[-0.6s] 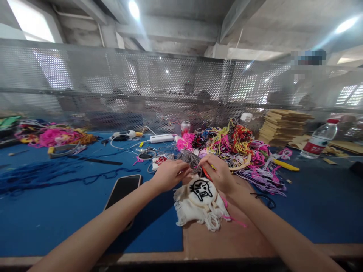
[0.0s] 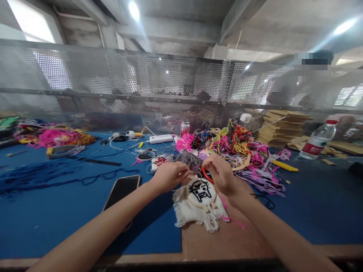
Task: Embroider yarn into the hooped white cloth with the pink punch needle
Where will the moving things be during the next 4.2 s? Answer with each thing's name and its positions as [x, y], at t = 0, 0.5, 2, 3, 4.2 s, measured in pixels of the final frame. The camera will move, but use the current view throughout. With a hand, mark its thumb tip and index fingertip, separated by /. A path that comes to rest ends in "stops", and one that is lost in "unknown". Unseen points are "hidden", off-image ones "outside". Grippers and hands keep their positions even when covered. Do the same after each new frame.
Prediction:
left hand: [190, 172]/[187, 175] [190, 172]/[188, 174] [190, 172]/[188, 174] [188, 167]/[185, 171] [188, 166]/[187, 168]
right hand: [207, 165]/[204, 168] [207, 165]/[203, 170] [207, 164]/[204, 168] [209, 157]/[213, 162] [196, 164]/[197, 167]

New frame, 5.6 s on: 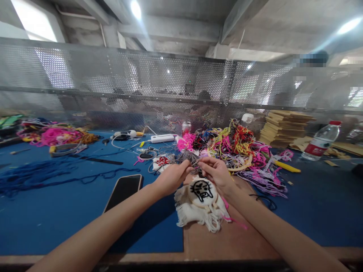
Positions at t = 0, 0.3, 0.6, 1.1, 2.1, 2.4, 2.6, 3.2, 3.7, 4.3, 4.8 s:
left hand: [192, 169]/[189, 172] [193, 170]/[189, 174] [192, 170]/[188, 172] [192, 172]/[188, 171] [191, 169]/[187, 170] [192, 172]/[188, 171] [191, 169]/[186, 171] [191, 167]/[186, 170] [190, 169]/[191, 165] stops
right hand: [199, 164]/[198, 162] [198, 165]/[197, 163] [198, 166]/[198, 165] [198, 166]/[199, 166] [201, 162]/[197, 161] [197, 165]/[198, 164] [197, 165]/[199, 164] [206, 158]/[197, 159] [199, 162]/[199, 167] [201, 159]/[203, 162] [206, 157]/[200, 157]

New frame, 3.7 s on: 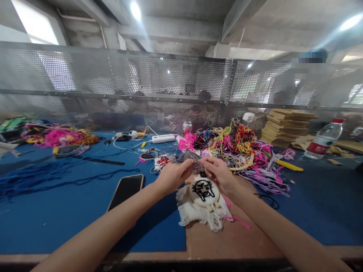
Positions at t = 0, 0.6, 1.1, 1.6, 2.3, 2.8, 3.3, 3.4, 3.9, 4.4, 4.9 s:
pink punch needle: hidden hidden hidden hidden hidden hidden [154, 162] [155, 164] [166, 168] [177, 171] [176, 165]
left hand: [191, 168]/[192, 165] [189, 167]/[190, 163] [191, 167]/[192, 165] [192, 168]/[195, 159] [193, 162]/[191, 169] [182, 151]/[180, 158] [157, 141]/[156, 145] [161, 143]/[162, 145] [173, 152]/[177, 145] [180, 150]/[176, 134] [177, 147]/[168, 130]
right hand: [201, 162]/[201, 166] [202, 159]/[204, 161] [207, 156]/[201, 156] [197, 167]/[195, 168] [195, 170]/[193, 175] [198, 167]/[197, 173] [198, 169]/[201, 173] [197, 171]/[201, 173] [198, 168]/[197, 168] [188, 184]/[180, 169] [186, 182]/[180, 178]

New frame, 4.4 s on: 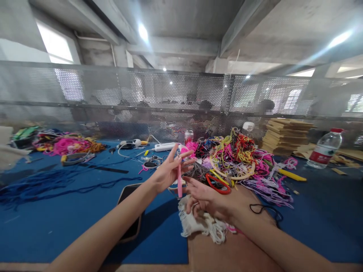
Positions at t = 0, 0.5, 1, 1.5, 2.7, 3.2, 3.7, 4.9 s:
pink punch needle: [180, 179] [179, 173] [174, 170] [170, 167] [179, 169] [193, 181] hidden hidden
gray yarn bundle: [196, 171] [192, 171] [191, 170] [191, 169] [194, 169] [190, 166] [190, 167] hidden
left hand: [183, 159]/[179, 143] [180, 155]/[172, 140] [174, 154]/[165, 141] [168, 152]/[159, 141] [175, 151]/[180, 145] [201, 185]/[201, 190] [202, 189]/[200, 197] [195, 181]/[207, 174]
right hand: [191, 192]/[182, 177] [189, 191]/[183, 186] [189, 190]/[189, 195] [194, 193]/[196, 198] [214, 170]/[210, 158] [205, 178]/[199, 170] [202, 184]/[199, 183] unknown

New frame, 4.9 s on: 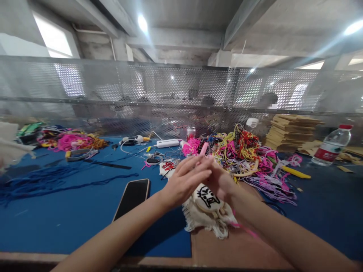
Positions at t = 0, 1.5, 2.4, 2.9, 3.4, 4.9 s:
hooped white embroidery cloth: [206, 207] [197, 190] [195, 183] [195, 184] [195, 183] [198, 182]
pink punch needle: hidden [211, 168] [211, 172] [208, 176] [204, 182] [209, 170]
left hand: [198, 178]/[211, 171] [197, 184]/[200, 175] [194, 181]/[197, 167] [193, 180]/[197, 168] [190, 181]/[197, 168] [194, 186]/[201, 181]

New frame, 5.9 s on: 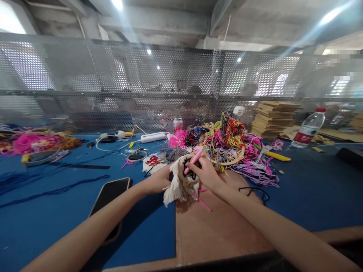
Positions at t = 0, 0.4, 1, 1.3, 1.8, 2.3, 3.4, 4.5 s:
pink punch needle: [194, 160] [194, 163] [194, 178] stops
left hand: [184, 186]/[192, 165] [185, 181]/[190, 161] [181, 179]/[187, 162] [181, 180]/[188, 164] [180, 177]/[188, 161] [179, 176]/[186, 166] [180, 177]/[186, 166] [180, 176]/[186, 169]
right hand: [187, 163]/[188, 169] [186, 168]/[189, 169] [186, 179]/[190, 180] stops

